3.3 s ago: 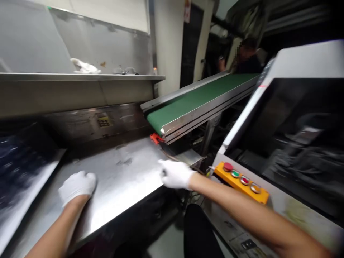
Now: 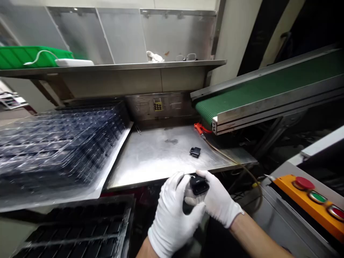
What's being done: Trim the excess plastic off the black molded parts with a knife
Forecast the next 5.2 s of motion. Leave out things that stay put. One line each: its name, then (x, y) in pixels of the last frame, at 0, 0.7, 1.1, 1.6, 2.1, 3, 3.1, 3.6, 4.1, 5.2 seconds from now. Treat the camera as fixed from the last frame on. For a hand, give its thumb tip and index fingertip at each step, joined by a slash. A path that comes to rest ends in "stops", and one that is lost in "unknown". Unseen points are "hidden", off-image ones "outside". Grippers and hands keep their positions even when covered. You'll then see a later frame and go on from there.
black molded plastic part: (199, 186) (166, 191) (146, 194) hidden hidden (143, 241) (148, 242) (152, 249) (151, 235) (159, 244)
white-handled trimming knife: (138, 129) (138, 129) (138, 129) (138, 129) (135, 134) (151, 145) (152, 147) (163, 154) (169, 152) outside
left hand: (194, 197)/(187, 174) (169, 200)/(156, 179) (135, 183)/(141, 176) unknown
right hand: (194, 172)/(188, 177) (162, 175)/(159, 183) unknown

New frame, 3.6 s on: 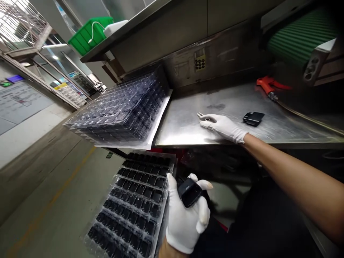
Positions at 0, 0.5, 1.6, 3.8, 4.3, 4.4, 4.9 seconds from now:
black molded plastic part: (189, 192) (189, 183) (196, 192) (198, 206) (201, 202) stops
white-handled trimming knife: (204, 117) (211, 114) (235, 233) hidden hidden hidden (211, 221)
left hand: (171, 173)/(196, 180) (183, 176)/(193, 177) (192, 187)/(197, 182) (189, 195)/(201, 202) (209, 212)/(203, 200) (208, 211)/(204, 199) (209, 210)/(206, 199)
right hand: (201, 124)/(199, 118) (212, 112)/(209, 110) (233, 227)/(229, 244) unknown

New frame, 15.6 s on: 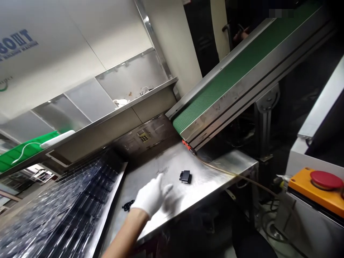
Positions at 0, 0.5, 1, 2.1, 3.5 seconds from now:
black molded plastic part: (185, 177) (187, 179) outside outside outside
left hand: (168, 185)/(162, 176) (192, 182)/(191, 175) outside/(193, 230) outside outside

